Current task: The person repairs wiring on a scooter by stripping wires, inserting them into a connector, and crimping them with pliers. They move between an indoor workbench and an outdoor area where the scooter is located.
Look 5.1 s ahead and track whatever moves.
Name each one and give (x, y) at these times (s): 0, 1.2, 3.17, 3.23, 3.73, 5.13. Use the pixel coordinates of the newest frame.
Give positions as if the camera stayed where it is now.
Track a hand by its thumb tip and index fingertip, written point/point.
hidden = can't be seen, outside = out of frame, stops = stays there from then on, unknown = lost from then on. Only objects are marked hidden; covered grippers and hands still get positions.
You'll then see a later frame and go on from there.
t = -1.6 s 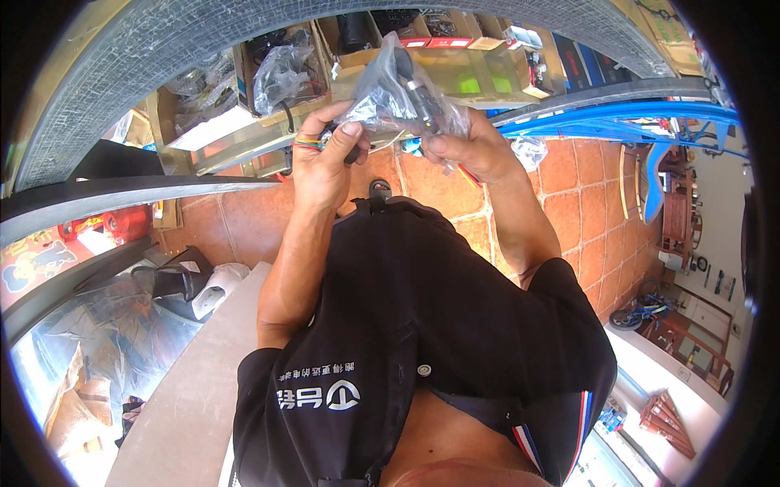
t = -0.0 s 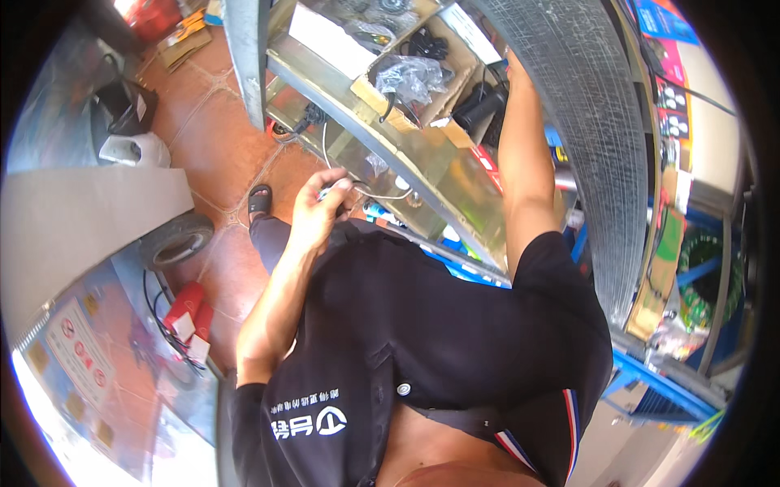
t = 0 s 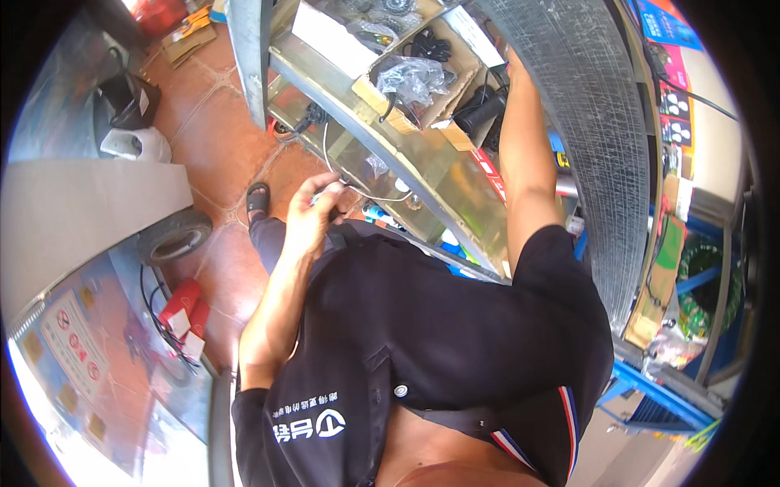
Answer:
black ignition lock cylinder with wires: (322, 196) (344, 451) outside outside outside outside
black plastic mounting bracket: (334, 213) hidden outside outside outside outside
left hand: (337, 184)/(337, 177) (346, 459)/(329, 450) outside outside outside outside
right hand: (514, 31)/(515, 30) (350, 448)/(340, 457) outside outside outside outside

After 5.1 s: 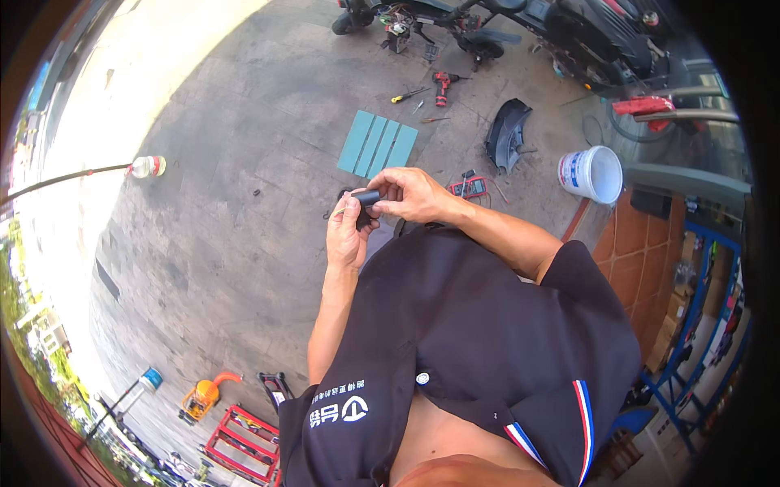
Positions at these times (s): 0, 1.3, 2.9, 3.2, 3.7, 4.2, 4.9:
black ignition lock cylinder with wires: (367, 197) (247, 351) (212, 456) (231, 458) (232, 468) (237, 472) (245, 473)
black plastic mounting bracket: (363, 219) (258, 354) (214, 455) (229, 457) (228, 467) (233, 471) (240, 473)
left hand: (349, 198)/(364, 192) (237, 353)/(248, 341) (214, 460)/(213, 454) (234, 462)/(231, 457) (234, 471)/(233, 467) (237, 474)/(238, 470) (245, 475)/(246, 472)
right hand: (378, 208)/(373, 190) (245, 347)/(236, 343) (193, 429)/(194, 427) (203, 441)/(204, 440) (212, 451)/(214, 450) (217, 454)/(218, 453) (235, 465)/(237, 464)

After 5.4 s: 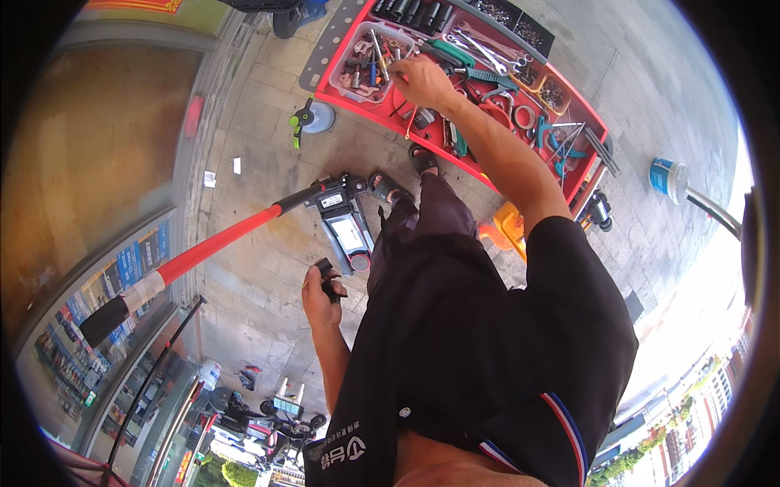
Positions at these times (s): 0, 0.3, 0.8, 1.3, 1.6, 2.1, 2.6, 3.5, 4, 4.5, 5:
black ignition lock cylinder with wires: (323, 267) (342, 273) (347, 265) (337, 258) (327, 261) (324, 251) (319, 234) (296, 215) (303, 211) (304, 220) (311, 233)
black plastic mounting bracket: (331, 290) (353, 295) (359, 287) (350, 280) (341, 282) (334, 272) (331, 258) (311, 239) (316, 238) (326, 239) (331, 251)
key with black head: hidden hidden hidden hidden hidden hidden hidden (309, 199) (329, 202) (340, 198) (344, 219)
left hand: (311, 266)/(325, 263) (329, 275)/(343, 268) (335, 268)/(348, 261) (326, 263)/(337, 252) (317, 264)/(326, 252) (312, 254)/(320, 241) (311, 239)/(316, 225) (267, 221)/(303, 209) (282, 216)/(309, 206) (302, 221)/(308, 205) (309, 237)/(313, 219)
right hand: (396, 79)/(391, 72) (367, 70)/(364, 61) (360, 74)/(357, 67) (346, 83)/(353, 69) (346, 79)/(353, 59) (346, 82)/(349, 73) (359, 59)/(357, 54) (337, 200)/(320, 196) (339, 208)/(324, 199) (338, 208)/(337, 197) (341, 220)/(356, 233)

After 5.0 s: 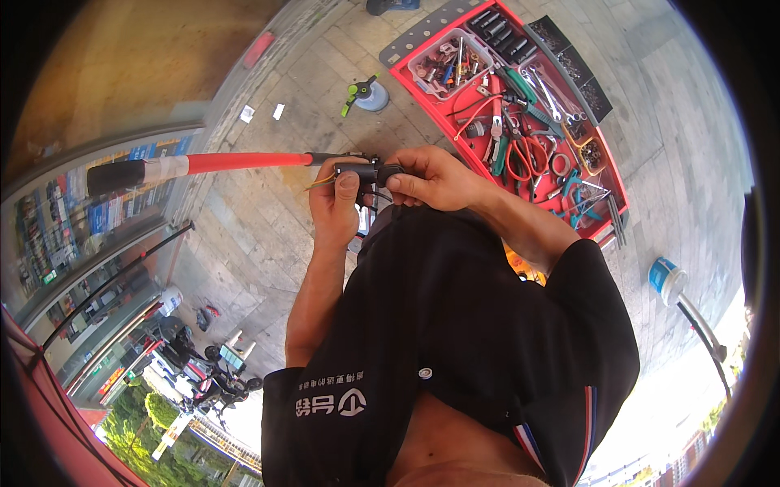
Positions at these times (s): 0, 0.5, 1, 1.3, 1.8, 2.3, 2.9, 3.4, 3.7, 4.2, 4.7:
black ignition lock cylinder with wires: (356, 174) (367, 178) (363, 175) (358, 184) (366, 199) (368, 193) (377, 195) (401, 191) (413, 182) (426, 188) (413, 184)
black plastic mounting bracket: (367, 197) (381, 203) (373, 201) (366, 209) (378, 221) (377, 220) (390, 223) (413, 220) (423, 211) (435, 217) (425, 211)
key with black head: (390, 174) (400, 176) (399, 178) (392, 183) (398, 201) (401, 199) (409, 200) (428, 200) (441, 193) (455, 202) (441, 198)
left hand: (355, 175)/(361, 164) (374, 178)/(374, 167) (366, 176)/(370, 168) (357, 184)/(364, 173) (367, 205)/(371, 190) (369, 190)/(372, 189) (378, 195)/(378, 191) (402, 191)/(400, 187) (416, 180)/(409, 182) (430, 184)/(421, 188) (414, 178)/(416, 185)
right hand: (389, 173)/(393, 191) (393, 179)/(397, 175) (395, 185)/(396, 190) (393, 188)/(399, 196) (400, 198)/(408, 215) (402, 209)/(406, 208) (413, 209)/(415, 212) (434, 211)/(435, 215) (444, 203)/(439, 204) (457, 210)/(453, 213) (445, 211)/(449, 205)

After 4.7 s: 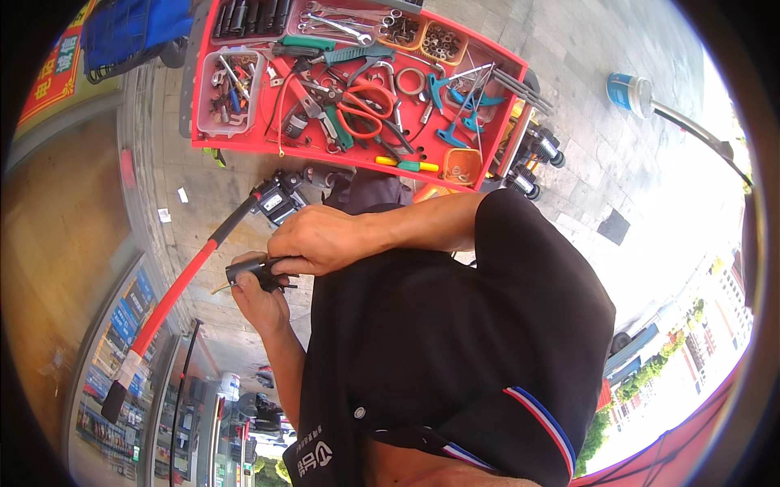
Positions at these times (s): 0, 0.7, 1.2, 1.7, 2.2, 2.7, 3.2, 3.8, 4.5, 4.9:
black ignition lock cylinder with wires: (245, 270) (262, 329) (305, 374) (368, 390) (374, 400) (343, 427) (335, 438) (316, 443) (308, 447) (300, 441)
black plastic mounting bracket: (272, 281) (301, 333) (331, 384) (373, 383) hidden hidden hidden hidden hidden hidden
key with black head: (273, 263) (279, 316) (313, 369) (360, 391) (367, 399) (337, 420) (331, 434) (312, 438) hidden hidden
left hand: (233, 280)/(257, 256) (278, 337)/(279, 322) (328, 392)/(318, 386) (364, 393)/(365, 379) (374, 405)/(371, 396) (337, 429)/(337, 424) (331, 441)/(331, 435) (312, 445)/(313, 440) (305, 449)/(305, 444) (297, 442)/(298, 439)
right hand: (283, 273)/(287, 259) (290, 321)/(287, 310) (318, 373)/(316, 366) (361, 391)/(356, 391) (368, 402)/(369, 395) (337, 422)/(339, 418) (331, 436)/(333, 432) (312, 440)/(313, 436) (305, 444)/(306, 441) (297, 439)/(299, 437)

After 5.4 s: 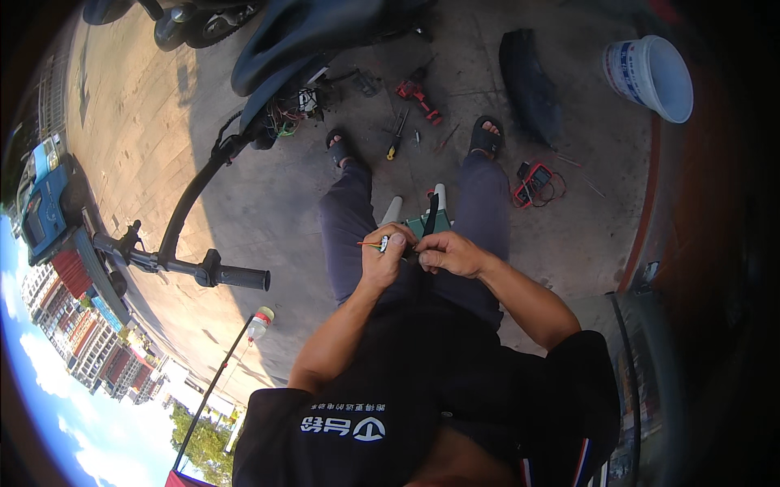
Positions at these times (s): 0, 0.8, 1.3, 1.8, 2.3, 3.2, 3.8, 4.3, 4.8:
black ignition lock cylinder with wires: (390, 245) (371, 189) (361, 153) (350, 100) (347, 100) (343, 81) (360, 75) (363, 79) (347, 99)
black plastic mounting bracket: hidden hidden hidden hidden (334, 113) (336, 108) (389, 125) (376, 115) hidden
key with black head: hidden (389, 191) (381, 150) (367, 99) (363, 99) (365, 85) (380, 78) (383, 81) (365, 100)
left hand: (400, 232)/(411, 244) (370, 181)/(382, 186) (340, 146)/(373, 147) (338, 83)/(358, 96) (325, 87)/(357, 101) (312, 89)/(346, 91) (390, 127)/(391, 122) (345, 85)/(369, 83) (340, 84)/(350, 95)
right hand: (420, 248)/(417, 261) (390, 190)/(390, 197) (380, 150)/(381, 156) (368, 99)/(370, 98) (365, 103)/(374, 105) (364, 86)/(368, 91) (379, 79)/(386, 83) (382, 83)/(390, 84) (365, 104)/(372, 109)

